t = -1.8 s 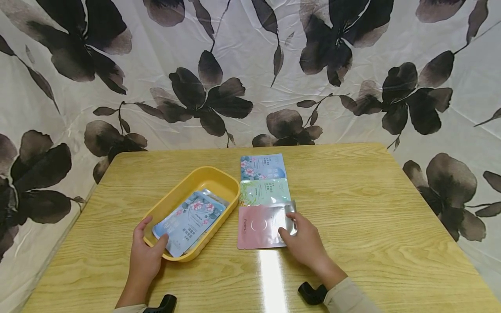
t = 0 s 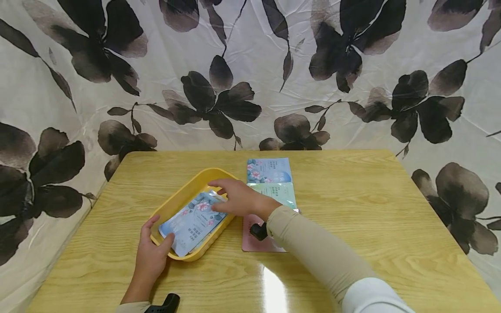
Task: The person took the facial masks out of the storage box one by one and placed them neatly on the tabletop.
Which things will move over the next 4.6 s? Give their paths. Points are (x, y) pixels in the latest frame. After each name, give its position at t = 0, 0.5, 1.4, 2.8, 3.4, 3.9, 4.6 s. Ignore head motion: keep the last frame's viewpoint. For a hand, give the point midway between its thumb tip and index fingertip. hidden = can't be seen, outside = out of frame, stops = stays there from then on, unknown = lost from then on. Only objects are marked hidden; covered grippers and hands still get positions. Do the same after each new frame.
blue mask packet with pink flowers: (194, 223) (194, 223) (193, 224) (191, 223) (191, 220) (203, 203) (248, 168)
right hand: (204, 195) (200, 203) (203, 202) (186, 215) (189, 212) (205, 193) (251, 162)

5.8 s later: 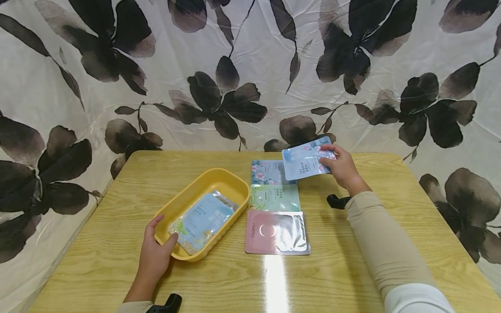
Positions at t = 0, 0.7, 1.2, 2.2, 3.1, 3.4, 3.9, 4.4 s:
blue mask packet with pink flowers: (308, 159) (315, 163) (315, 168) (315, 171) stops
right hand: (312, 153) (321, 159) (319, 163) (320, 165) (314, 149) (293, 145) (238, 167) (208, 187)

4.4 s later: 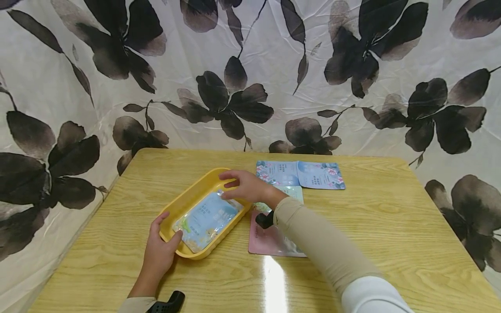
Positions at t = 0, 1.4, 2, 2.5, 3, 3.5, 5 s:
light blue mask packet with yellow flowers: (207, 221) (205, 220) (204, 221) (202, 222) (204, 216) (223, 200) (329, 196)
right hand: (214, 186) (204, 195) (195, 203) (188, 219) (201, 209) (220, 192) (325, 191)

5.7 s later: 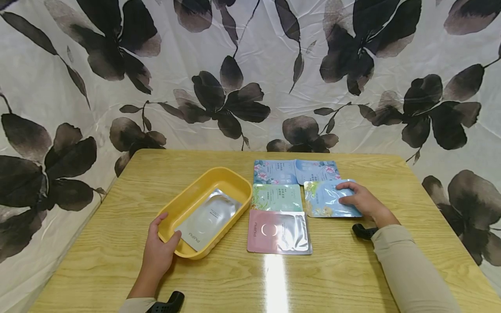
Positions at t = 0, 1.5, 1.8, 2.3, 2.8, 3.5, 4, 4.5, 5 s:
pale green and silver mask packet: (209, 219) (209, 219) (209, 219) (209, 219) (209, 219) (209, 219) (209, 219) (199, 221) (200, 219)
right hand: (328, 194) (332, 182) (333, 180) (315, 171) (254, 176) (207, 193) stops

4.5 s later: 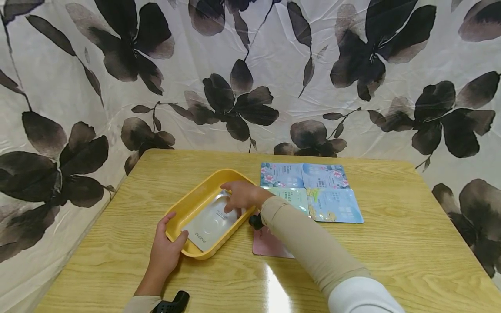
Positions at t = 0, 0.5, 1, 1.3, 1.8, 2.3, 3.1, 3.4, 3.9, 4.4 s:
pale green and silver mask packet: (214, 221) (214, 220) (212, 222) (205, 224) (205, 222) (216, 212) (255, 197) (286, 202) (323, 216) (357, 234)
right hand: (216, 198) (214, 196) (209, 199) (200, 208) (200, 216) (212, 203) (257, 190) (285, 195) (322, 211) (356, 226)

